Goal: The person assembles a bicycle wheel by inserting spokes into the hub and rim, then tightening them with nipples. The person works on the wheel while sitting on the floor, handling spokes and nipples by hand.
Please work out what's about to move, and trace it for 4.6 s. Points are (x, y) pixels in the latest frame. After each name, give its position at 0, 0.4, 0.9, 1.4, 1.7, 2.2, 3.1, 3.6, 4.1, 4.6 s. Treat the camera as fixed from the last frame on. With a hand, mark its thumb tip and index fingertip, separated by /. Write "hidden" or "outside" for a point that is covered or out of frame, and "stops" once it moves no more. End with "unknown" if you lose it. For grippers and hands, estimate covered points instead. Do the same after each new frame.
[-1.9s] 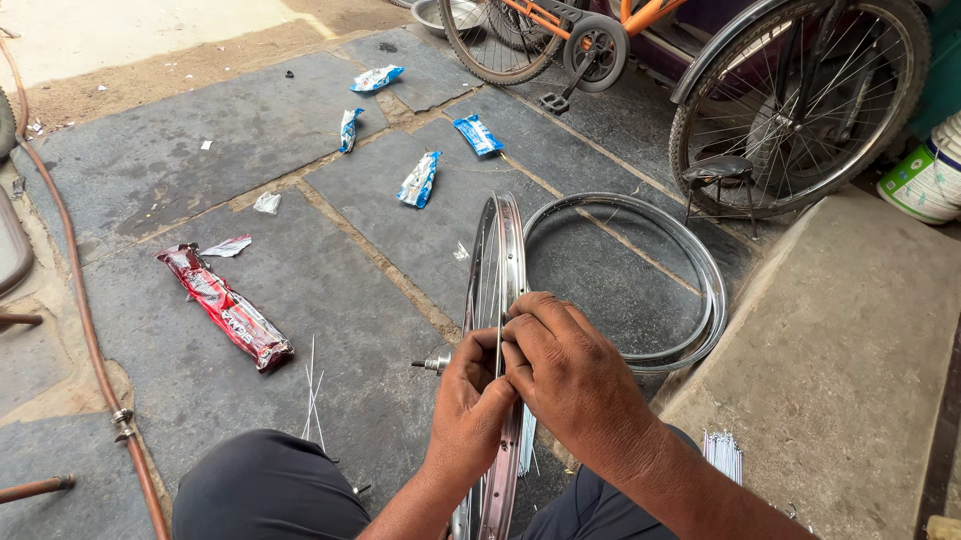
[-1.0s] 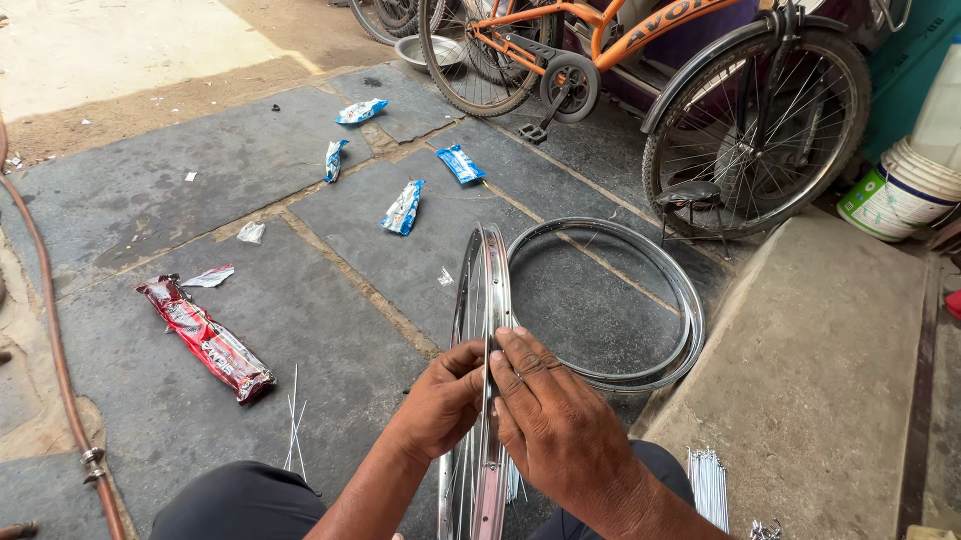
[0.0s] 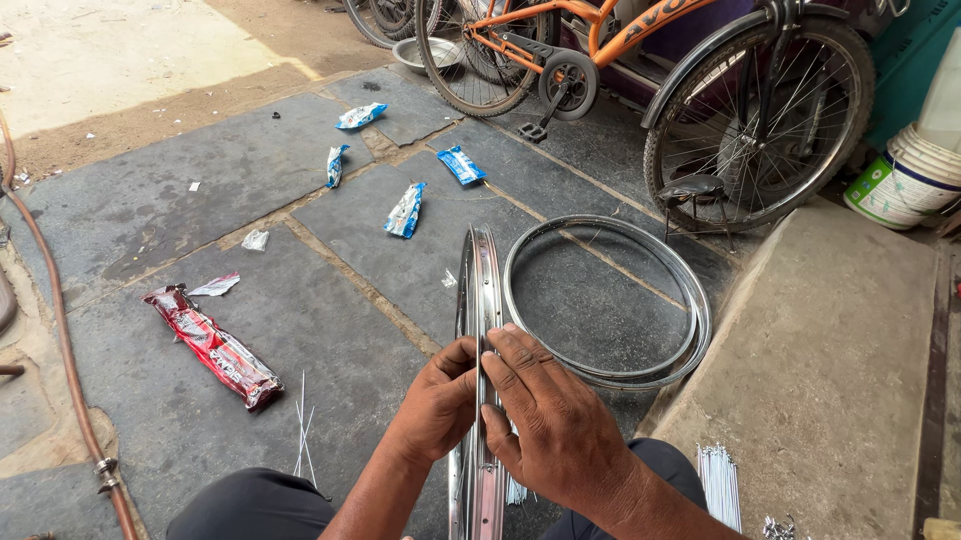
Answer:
chrome bicycle wheel with hub and spokes: (478, 390) (478, 391) (481, 394) (459, 376) (456, 398) (454, 393) (445, 386) (449, 388) stops
left hand: (483, 364)/(490, 354) (481, 363)/(491, 353) (488, 380)/(499, 373) (470, 393)/(479, 393) (465, 386)/(471, 384) (479, 398)/(486, 389) (490, 400)/(495, 393) (484, 384)/(491, 377) (483, 380)/(487, 371) (472, 374)/(477, 362)
right hand: (488, 409)/(492, 356) (487, 406)/(492, 357) (491, 390)/(501, 365) (471, 398)/(480, 377) (466, 393)/(470, 374) (482, 394)/(489, 372) (483, 388)/(487, 358) (475, 385)/(480, 364) (480, 399)/(485, 377) (480, 411)/(482, 368)

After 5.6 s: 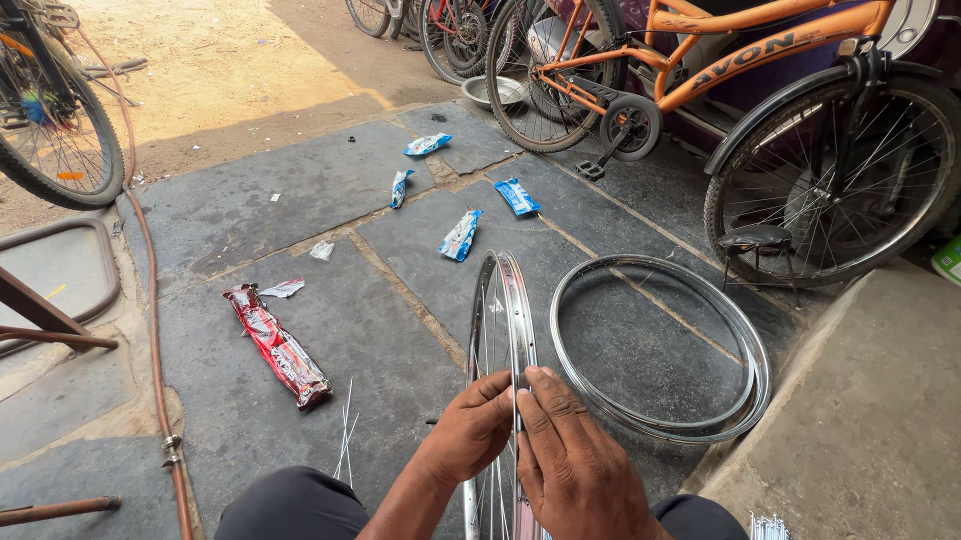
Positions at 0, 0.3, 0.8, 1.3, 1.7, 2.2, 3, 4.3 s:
chrome bicycle wheel with hub and spokes: (503, 413) (503, 412) (498, 405) (497, 399) (473, 401) (494, 394) (481, 399) (470, 400)
thin steel spoke: hidden hidden hidden hidden hidden hidden (487, 491) (473, 345)
left hand: (517, 390)/(539, 382) (516, 393)/(534, 380) (501, 388)/(517, 382) (525, 409)/(502, 376) (484, 409)/(483, 385) (506, 400)/(508, 377) (477, 391)/(474, 373) (461, 400)/(457, 381)
right hand: (520, 438)/(527, 392) (515, 437)/(524, 392) (539, 431)/(555, 407) (486, 422)/(468, 428) (484, 425)/(464, 438) (491, 423)/(471, 429) (485, 449)/(474, 448) (467, 388)/(466, 377)

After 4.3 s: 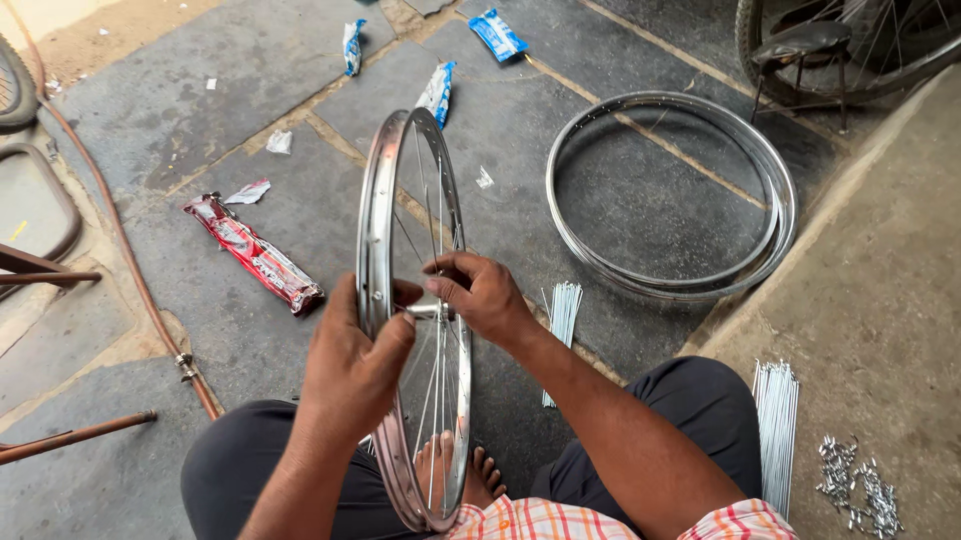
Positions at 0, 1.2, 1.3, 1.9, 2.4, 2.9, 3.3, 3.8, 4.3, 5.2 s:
chrome bicycle wheel with hub and spokes: (416, 315) (431, 335) (435, 331) (464, 309) (494, 315) (453, 331) (451, 337) (451, 341) (431, 345) (427, 327)
thin steel spoke: (431, 240) (469, 255) (478, 250) hidden hidden hidden hidden hidden hidden hidden
thin steel spoke: hidden hidden hidden hidden (560, 304) (559, 308) (546, 323) hidden hidden hidden
small silver spoke nipple: hidden hidden hidden hidden (861, 523) (821, 442) (778, 357) (468, 343) (458, 334) hidden
left hand: (402, 318)/(400, 294) (374, 241)/(400, 239) (373, 240)/(403, 233) (529, 436)/(527, 406) (548, 422)/(536, 379) (443, 375)/(440, 341) (458, 402)/(459, 371) (482, 388)/(487, 342) (475, 380)/(479, 329) (462, 349)/(469, 345)
right hand: (430, 291)/(429, 277) (417, 331)/(422, 282) (444, 348)/(451, 292) (860, 493)/(884, 486) (852, 522)/(867, 517) (852, 486)/(864, 485) (792, 371)/(784, 363) (472, 345)/(478, 329) (465, 352)/(468, 332) (457, 368)/(439, 346)

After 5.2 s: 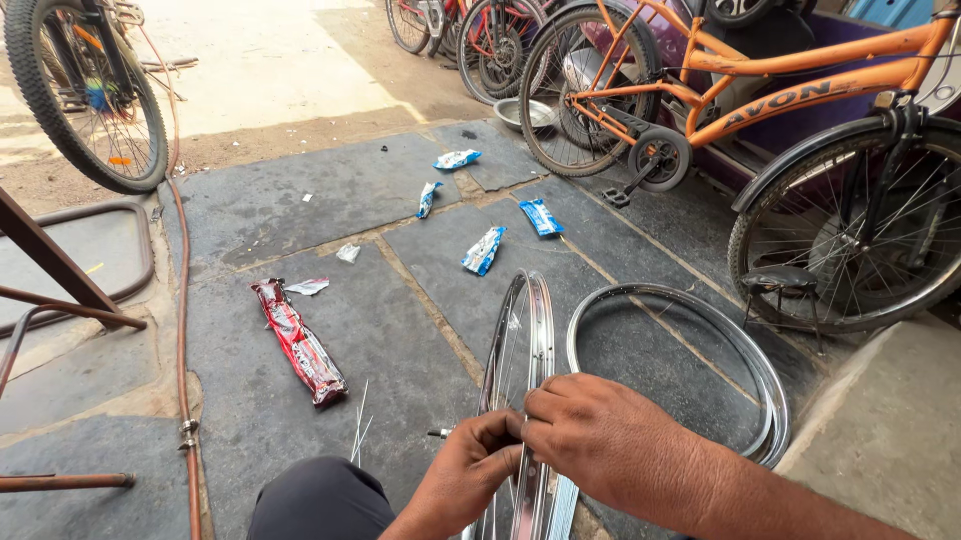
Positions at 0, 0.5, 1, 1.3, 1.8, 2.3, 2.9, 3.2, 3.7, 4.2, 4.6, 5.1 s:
chrome bicycle wheel with hub and spokes: (514, 420) (509, 417) (513, 416) (511, 417) (513, 423) (519, 423) (510, 421) (487, 421) (489, 420) (490, 431) (489, 430) (479, 421)
thin steel spoke: hidden hidden hidden hidden hidden hidden (579, 457) (573, 456) (504, 455) (491, 387) (495, 381) hidden
left hand: (532, 449)/(536, 448) (518, 449)/(533, 439) (516, 440)/(533, 425) (517, 443)/(534, 426) (518, 437)/(537, 437) (518, 434)/(531, 433) (471, 308)/(478, 322) (485, 282)/(494, 302) (483, 288)/(492, 306) (488, 292)/(498, 309) (496, 296)/(492, 301) (484, 313)/(500, 324)
right hand: (546, 455)/(531, 433) (546, 460)/(549, 448) (525, 465)/(534, 440) (528, 464)/(541, 445) (526, 466)/(522, 436) (532, 459)/(524, 432) (516, 486)/(511, 452) (536, 534)/(539, 510) (526, 457)/(525, 465) (495, 425)/(491, 406) (481, 409)/(482, 402) (501, 391)/(503, 367)

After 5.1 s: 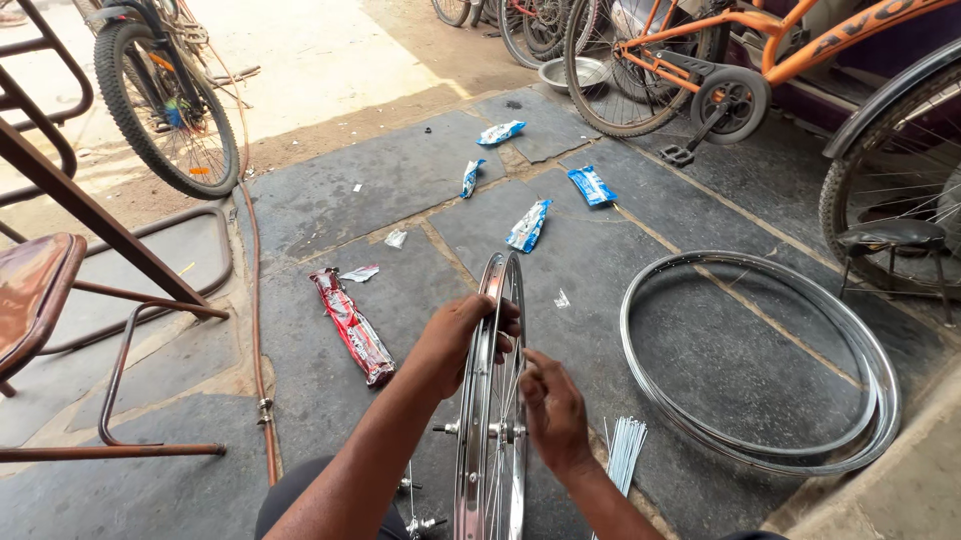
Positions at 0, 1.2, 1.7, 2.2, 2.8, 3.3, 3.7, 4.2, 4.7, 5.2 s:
chrome bicycle wheel with hub and spokes: (491, 413) (529, 424) (493, 412) (517, 389) (529, 423) (518, 429) (506, 425) (507, 426) (522, 427) (537, 422)
small silver spoke nipple: hidden hidden hidden outside outside (603, 458) (517, 439) (527, 437) hidden hidden
left hand: (493, 301)/(513, 312) (506, 437)/(522, 397) (531, 539)/outside (551, 531)/(548, 535) (551, 470)/(535, 436) (560, 473)/(534, 457) (562, 473)/(535, 443) (573, 469)/(542, 446) (573, 445)/(553, 417) (542, 422)/(556, 412)
right hand: (522, 379)/(526, 353) (527, 346)/(545, 318) outside outside outside (613, 463)/(616, 447) (531, 450)/(529, 429) (534, 449)/(535, 429) (545, 418)/(547, 403) (551, 428)/(542, 402)

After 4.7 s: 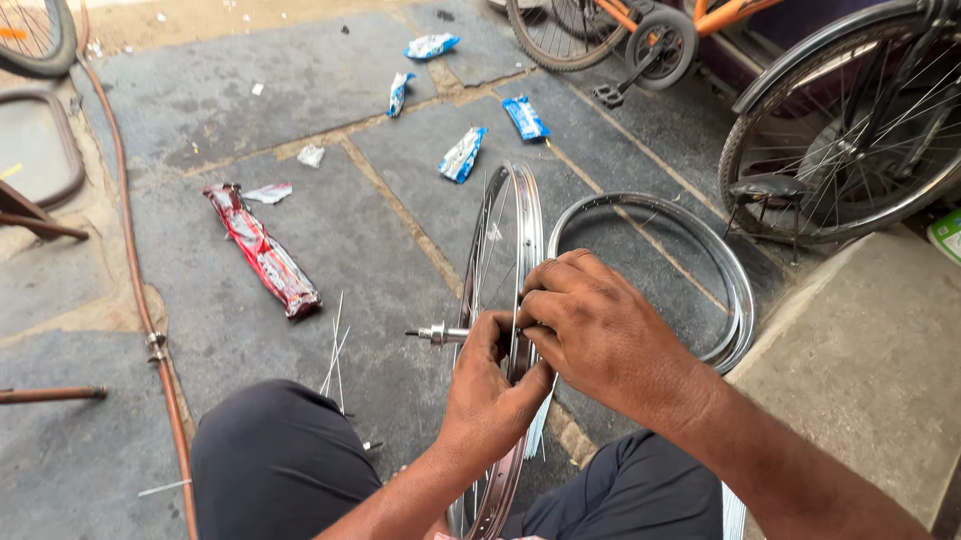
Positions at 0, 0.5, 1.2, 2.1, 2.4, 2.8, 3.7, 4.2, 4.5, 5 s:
chrome bicycle wheel with hub and spokes: (497, 345) (508, 340) (496, 340) (488, 332) (487, 331) (483, 331) (490, 333) (490, 330) (492, 327) (486, 333)
left hand: (546, 360)/(524, 335) (506, 342)/(519, 332) (482, 342)/(502, 326) (467, 332)/(481, 324) (469, 337)/(487, 327) (467, 340)/(482, 330) (481, 341)/(498, 323) (477, 336)/(495, 325) (482, 333)/(496, 330) (468, 280)/(479, 276)
right hand: (526, 334)/(528, 319) (530, 344)/(521, 319) (506, 358)/(512, 348) (492, 355)/(484, 329) (490, 352)/(481, 327) (487, 353)/(480, 328) (501, 360)/(497, 337) (504, 360)/(488, 327) (504, 353)/(480, 320) (496, 354)/(494, 323)

